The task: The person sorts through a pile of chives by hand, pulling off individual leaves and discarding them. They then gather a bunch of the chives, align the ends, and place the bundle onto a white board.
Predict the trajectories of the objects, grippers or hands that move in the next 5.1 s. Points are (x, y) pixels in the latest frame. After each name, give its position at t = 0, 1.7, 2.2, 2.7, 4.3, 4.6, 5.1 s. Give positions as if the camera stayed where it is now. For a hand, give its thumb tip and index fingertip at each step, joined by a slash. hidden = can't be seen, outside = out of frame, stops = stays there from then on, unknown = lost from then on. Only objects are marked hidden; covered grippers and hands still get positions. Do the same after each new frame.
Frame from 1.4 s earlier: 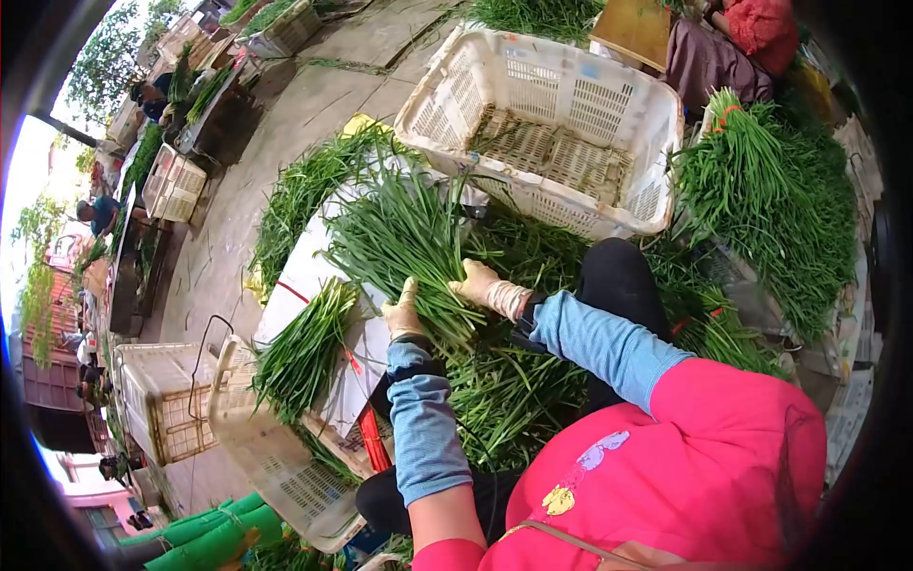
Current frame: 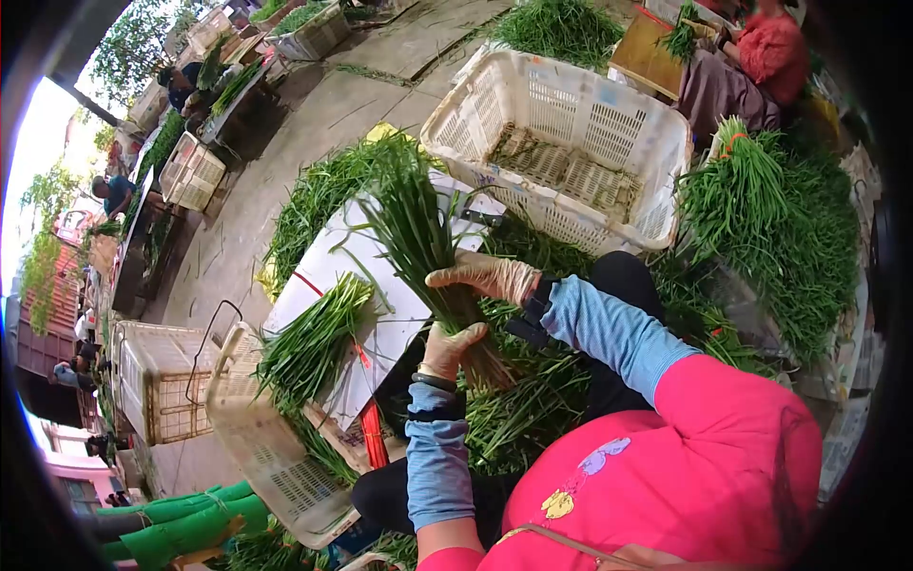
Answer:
loose bunch of green chives: (432, 264) (458, 351) (534, 330) (535, 294) (598, 285) (572, 283) (580, 270)
left hand: (482, 327)/(474, 312) (510, 381)/(482, 336) (471, 403)/(483, 381) (476, 406)/(497, 380) (484, 362)/(494, 367) (505, 369)/(514, 351) (478, 395)/(481, 388)
right hand: (432, 281)/(417, 271) (476, 388)/(442, 376) (566, 148)/(561, 172) (575, 123)/(565, 132) (680, 99)/(662, 105) (594, 128)/(586, 135) (608, 113)/(603, 119)

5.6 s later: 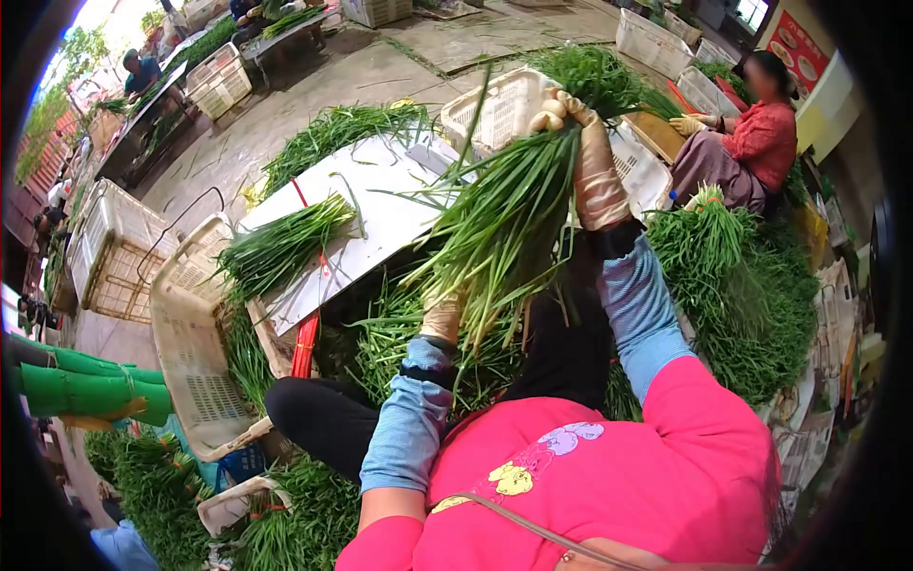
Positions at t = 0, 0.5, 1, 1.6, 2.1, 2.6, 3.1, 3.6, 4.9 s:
loose bunch of green chives: (516, 203) (550, 195) (537, 203) (531, 208) (526, 216) (542, 201) (526, 219) (541, 209) (525, 225)
left hand: (455, 279)/(464, 275) (441, 309)/(443, 311) (451, 294)/(458, 286) (451, 276)/(442, 259) (445, 275)/(441, 270) (417, 335)/(411, 332) (466, 279)/(465, 278) (459, 304)/(459, 281) (419, 295)/(413, 281)
right hand: (570, 94)/(563, 102) (617, 85)/(606, 84) (590, 94)/(581, 95) (580, 102)/(570, 107) (575, 116)/(555, 115) (602, 104)/(589, 100) (564, 118)/(550, 116) (593, 109)/(577, 106) (568, 136)/(552, 136)

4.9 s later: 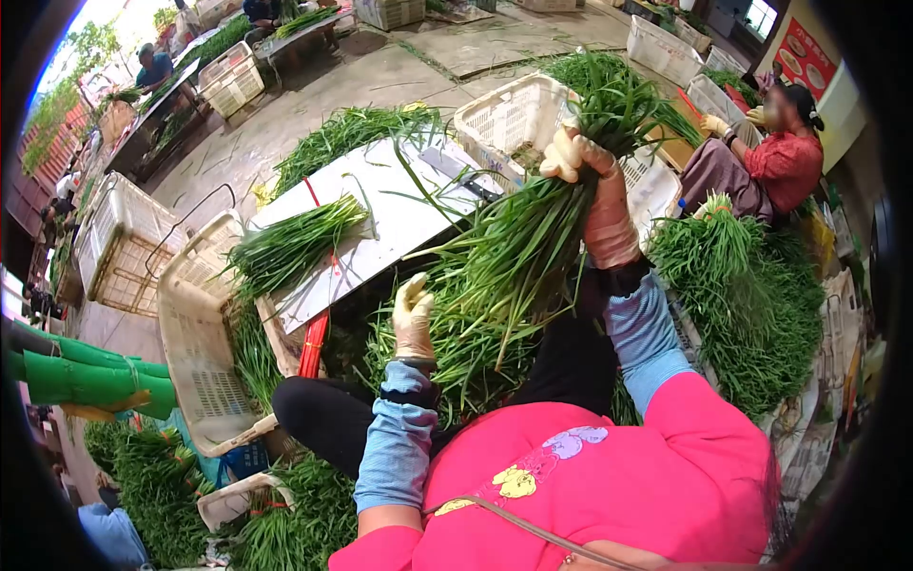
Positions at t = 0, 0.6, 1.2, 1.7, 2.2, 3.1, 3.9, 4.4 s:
loose bunch of green chives: (539, 228) (548, 224) (422, 228) (365, 326) (347, 341) (330, 355) (319, 372) (326, 374)
left hand: (431, 296)/(424, 282) (420, 338)/(407, 320) (492, 290)/(474, 239) (303, 312)/(310, 297) (281, 346)/(291, 323) (260, 367)/(268, 350) (247, 386)/(257, 370) (274, 381)/(264, 369)
right hand: (583, 142)/(567, 141) (603, 127)/(587, 126) (392, 235)/(390, 232) (449, 267)/(438, 254) (415, 330)/(419, 325) (424, 341)/(417, 318) (448, 320)/(449, 317) (382, 353)/(383, 335)

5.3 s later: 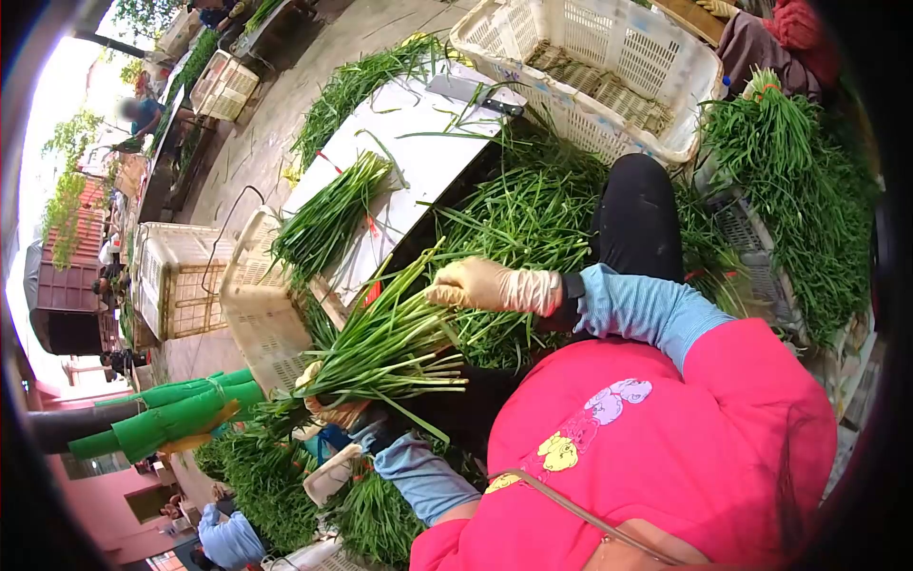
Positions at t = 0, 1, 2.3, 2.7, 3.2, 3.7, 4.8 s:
loose bunch of green chives: (371, 354) (373, 368) (375, 379) (375, 376) (372, 371) (370, 363) (364, 360)
left hand: (305, 388)/(307, 371) (306, 402)/(303, 395) (305, 407)/(304, 396) (311, 396)/(312, 387) (306, 398)/(306, 388) (301, 387)/(307, 370) (300, 387)/(308, 367)
right hand: (435, 297)/(440, 284) (460, 284)/(453, 266) (494, 246)/(503, 237) (430, 306)/(439, 297) (462, 296)/(450, 268) (466, 299)/(476, 306) (455, 313)/(455, 301)

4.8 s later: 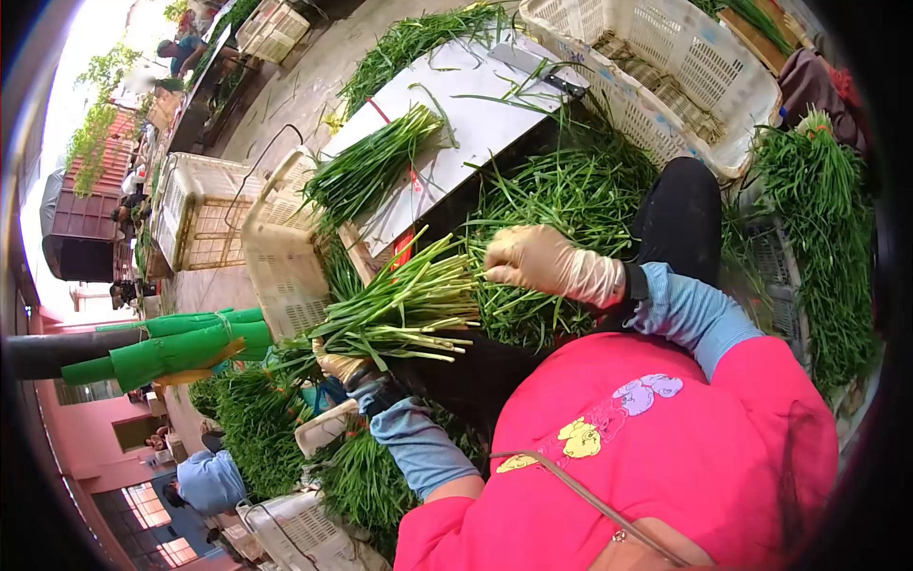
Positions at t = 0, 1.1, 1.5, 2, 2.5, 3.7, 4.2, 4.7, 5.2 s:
right hand: (496, 279)/(498, 266) (445, 312)/(440, 306) (508, 257)/(512, 246) (421, 316)/(417, 298) (423, 313)/(420, 300) (424, 309)/(418, 291) (422, 308)/(419, 296) (517, 250)/(516, 245) (435, 298)/(412, 292)

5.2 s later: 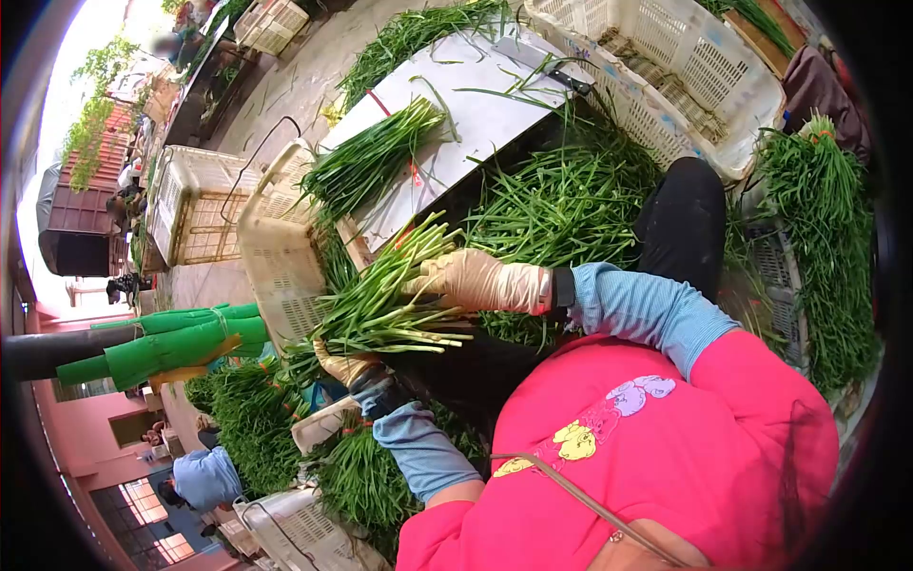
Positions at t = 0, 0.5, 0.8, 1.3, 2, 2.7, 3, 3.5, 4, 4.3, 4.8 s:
loose bunch of green chives: (371, 307) (375, 312) (375, 312) (375, 313) (375, 316) (384, 326) stops
left hand: (314, 335)/(327, 312) (316, 341)/(327, 318) (315, 340)/(328, 316) (315, 340)/(326, 319) (316, 339)/(327, 318) (319, 357)/(322, 341) (323, 358)/(324, 346) (321, 352)/(325, 342) stops
right hand: (438, 296)/(415, 291) (422, 305)/(416, 294) (423, 306)/(425, 299) (439, 279)/(438, 271) (442, 287)/(434, 283) (422, 302)/(423, 299) (425, 315)/(418, 308) (451, 287)/(445, 288) (472, 278)/(459, 249) (451, 323)/(450, 322) (438, 293)/(431, 281)

